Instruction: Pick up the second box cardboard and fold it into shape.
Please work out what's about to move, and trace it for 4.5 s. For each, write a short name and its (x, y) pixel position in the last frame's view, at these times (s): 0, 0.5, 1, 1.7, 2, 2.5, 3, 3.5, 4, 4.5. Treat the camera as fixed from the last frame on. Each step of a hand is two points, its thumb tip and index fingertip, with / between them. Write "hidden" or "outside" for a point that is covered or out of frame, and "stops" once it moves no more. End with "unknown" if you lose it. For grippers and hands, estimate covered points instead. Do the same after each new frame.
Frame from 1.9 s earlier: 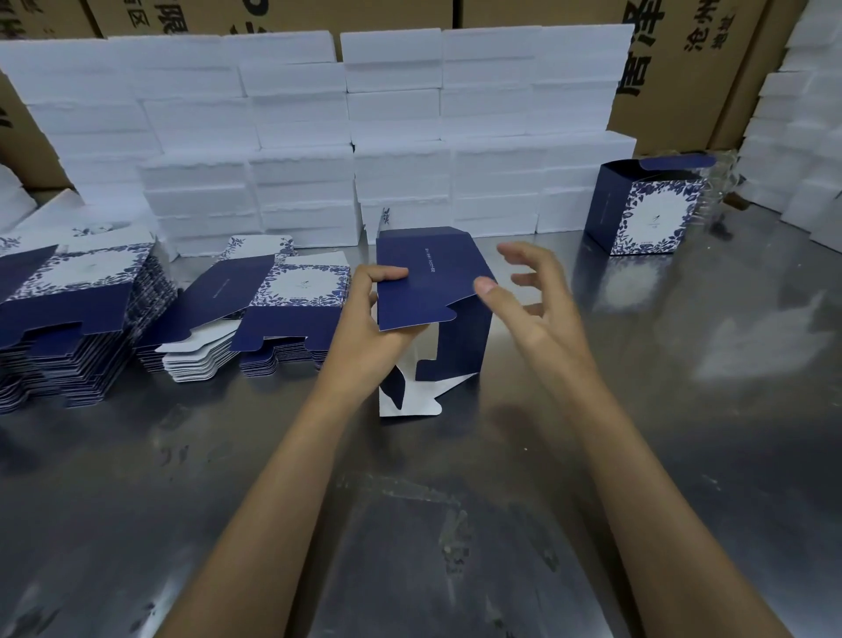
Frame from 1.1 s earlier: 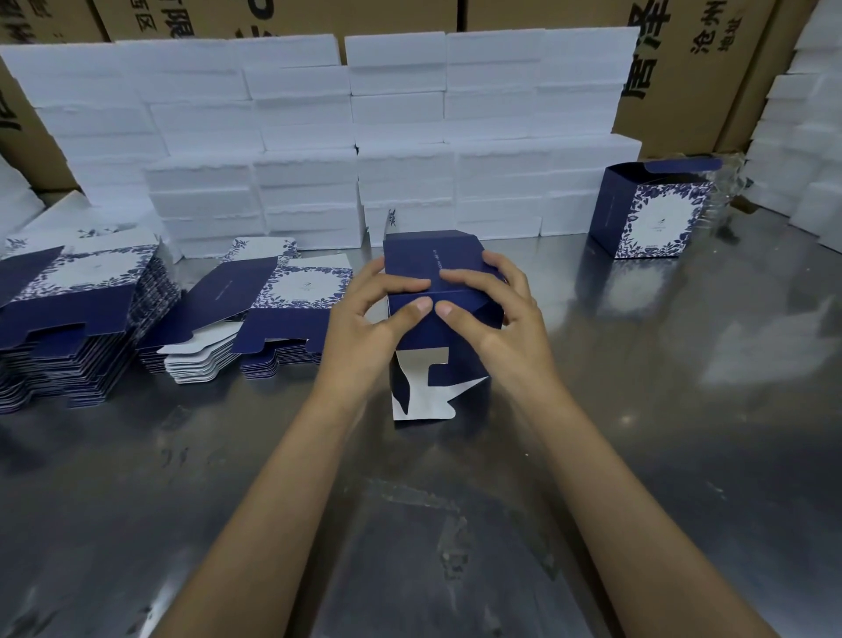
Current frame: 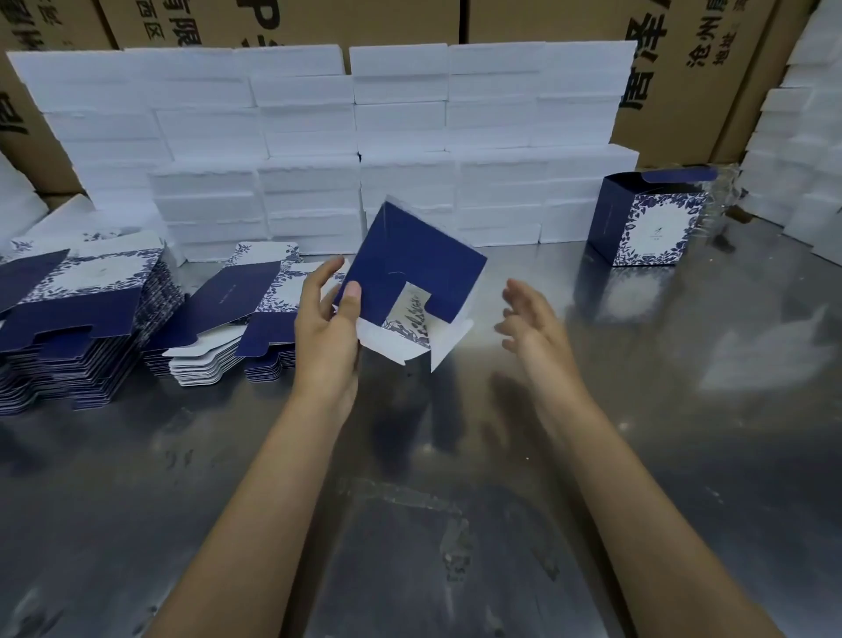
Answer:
navy floral cardboard box: (413, 280) (470, 301) (438, 316) (440, 319) (441, 314) (442, 303) (441, 298) (452, 300) (461, 301) (460, 300)
left hand: (355, 288)/(348, 261) (459, 371)/(464, 376) (419, 300)/(417, 272) (424, 318)/(434, 288) (417, 312)/(424, 297) (449, 366)/(445, 308) (444, 348)/(435, 291) (440, 366)/(407, 266) (456, 366)/(416, 269) (459, 337)/(415, 259)
right hand: (503, 319)/(503, 276) (488, 305)/(491, 269) (445, 332)/(438, 293) (454, 317)/(451, 287) (478, 325)/(476, 268) (494, 328)/(486, 274) (449, 350)/(467, 299) (462, 329)/(485, 306) (475, 321)/(498, 308) (469, 323)/(487, 313)

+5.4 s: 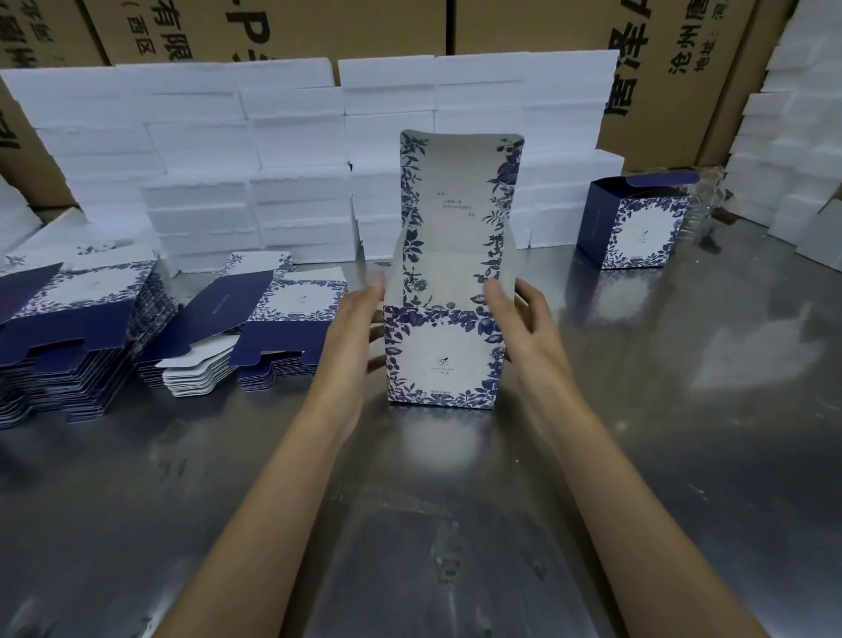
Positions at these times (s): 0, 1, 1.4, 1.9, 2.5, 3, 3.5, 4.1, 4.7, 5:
navy floral cardboard box: (445, 322) (477, 326) (474, 329) (458, 337) (446, 343) (452, 352) (452, 352) (451, 363) stops
left hand: (383, 273)/(397, 290) (421, 284)/(403, 311) (413, 268)/(404, 295) (403, 285)/(414, 271) (395, 291)/(410, 272) (399, 292)/(413, 287) (405, 292)/(416, 277) (394, 284)/(407, 277) (429, 266)/(432, 279) (423, 271)/(424, 289)
right hand: (483, 279)/(493, 274) (486, 312)/(517, 289) (490, 313)/(515, 294) (493, 281)/(481, 294) (473, 292)/(519, 306) (476, 279)/(529, 291) (490, 269)/(479, 246) (497, 281)/(467, 289) (442, 271)/(446, 289) (449, 272)/(455, 286)

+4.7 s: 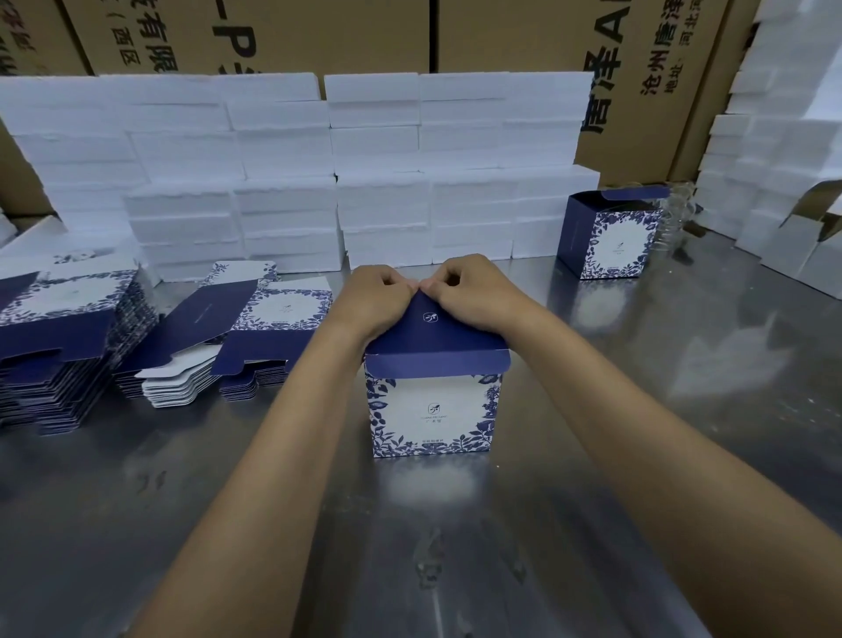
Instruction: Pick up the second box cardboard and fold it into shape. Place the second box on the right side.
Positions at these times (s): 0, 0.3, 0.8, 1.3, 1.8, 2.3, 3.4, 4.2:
navy floral cardboard box: (434, 370) (437, 372) (439, 371) (438, 382) (440, 371) (434, 365) (659, 259) (649, 256)
left hand: (412, 276)/(415, 289) (406, 281)/(408, 298) (377, 276)/(389, 291) (434, 360)/(432, 349) (434, 355)/(433, 342) (408, 353)/(408, 327) (645, 252)/(649, 233) (566, 307)/(571, 282)
right hand: (424, 281)/(428, 299) (431, 282)/(437, 296) (465, 272)/(472, 299) (454, 343)/(443, 340) (457, 353)/(444, 340) (486, 348)/(476, 327) (646, 262)/(660, 245) (583, 320)/(587, 254)

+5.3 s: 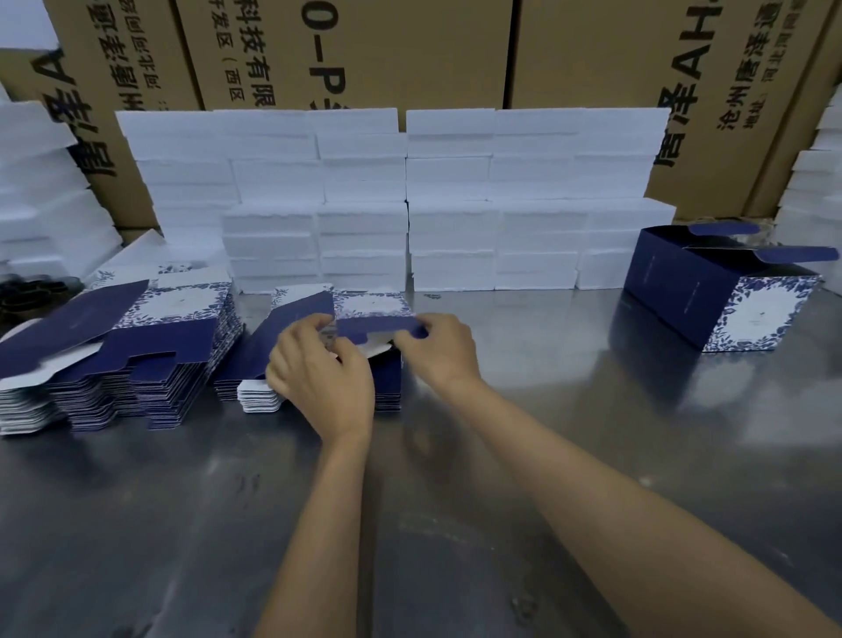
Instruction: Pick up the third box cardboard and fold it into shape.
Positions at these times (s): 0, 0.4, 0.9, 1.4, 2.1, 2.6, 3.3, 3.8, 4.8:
navy floral cardboard box: (337, 326) (411, 297) (478, 328) (512, 361) (506, 400) (513, 372) (506, 363) (493, 368) (501, 368)
left hand: (334, 349)/(328, 323) (384, 293)/(326, 297) (477, 333)/(397, 302) (462, 351)/(437, 318) (436, 327)/(458, 344) (434, 324)/(399, 304) (525, 348)/(515, 325) (493, 368)/(495, 339) (499, 367)/(504, 337)
right hand: (404, 337)/(415, 350) (500, 324)/(488, 336) (552, 392)/(534, 365) (617, 369)/(583, 360) (614, 351)/(581, 353) (612, 374)/(585, 365) (553, 372)/(551, 342) (532, 419)/(571, 440) (572, 352)/(580, 342)

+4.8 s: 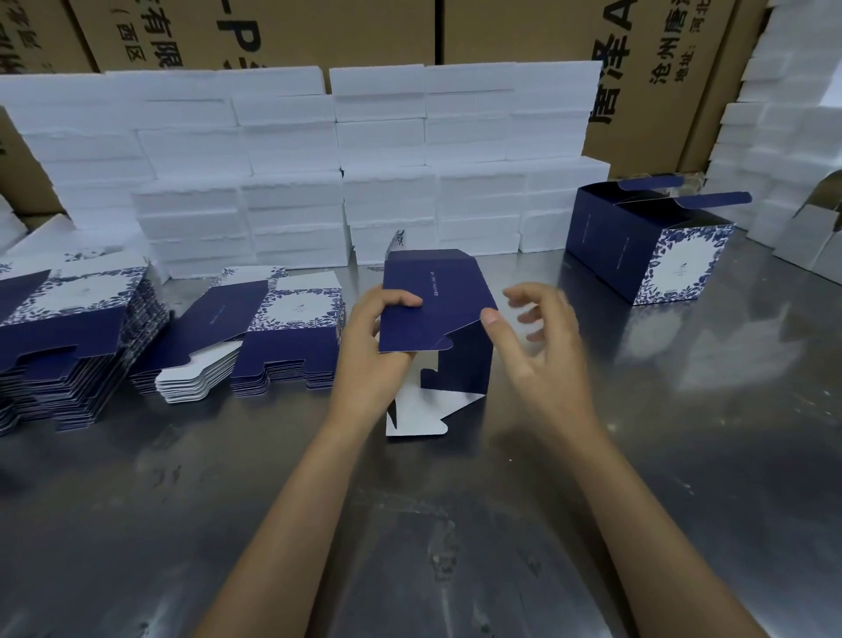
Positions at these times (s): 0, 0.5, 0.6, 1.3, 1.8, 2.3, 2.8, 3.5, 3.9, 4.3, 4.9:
navy floral cardboard box: (435, 335) (454, 340) (453, 343) (456, 340) (435, 306) (456, 310) (434, 329) (435, 331) (441, 330) (446, 325) (441, 312)
left hand: (422, 333)/(423, 303) (452, 340)/(446, 302) (451, 328)/(447, 303) (442, 331)/(445, 307) (383, 306)/(381, 279) (451, 378)/(450, 399) (428, 324)/(427, 304) (411, 330)/(420, 308) (404, 329)/(419, 327) (469, 419)/(457, 345) (444, 358)/(423, 303)
right hand: (489, 312)/(499, 302) (469, 333)/(476, 307) (468, 335)/(475, 310) (471, 325)/(470, 305) (534, 299)/(528, 287) (463, 305)/(461, 266) (430, 336)/(427, 302) (451, 333)/(444, 303) (465, 323)/(463, 284) (491, 346)/(482, 306) (454, 358)/(474, 314)

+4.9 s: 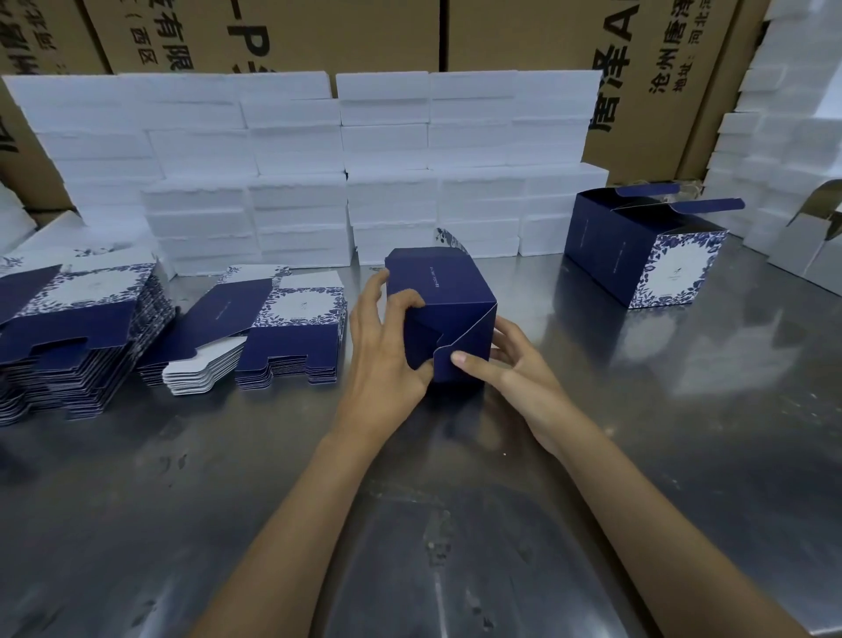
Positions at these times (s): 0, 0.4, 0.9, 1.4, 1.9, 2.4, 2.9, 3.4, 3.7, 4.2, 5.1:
navy floral cardboard box: (441, 310) (440, 308) (442, 310) (441, 310) (418, 289) (434, 333) (456, 334) (453, 336) (450, 339) (455, 335) (453, 346)
left hand: (443, 355)/(423, 301) (425, 369)/(398, 282) (436, 363)/(401, 279) (430, 343)/(394, 275) (425, 313)/(341, 273) (376, 279)/(388, 282) (410, 305)/(398, 329) (405, 279)/(383, 299) (403, 275)/(378, 300) (415, 289)/(404, 277) (409, 301)/(402, 283)
right hand: (453, 356)/(472, 313) (449, 332)/(471, 314) (455, 322)/(474, 318) (452, 323)/(464, 319) (498, 303)/(471, 300) (476, 294)/(489, 280) (471, 311)/(475, 292) (469, 316)/(465, 300) (470, 319)/(467, 307) (520, 274)/(489, 287) (479, 293)/(523, 298)

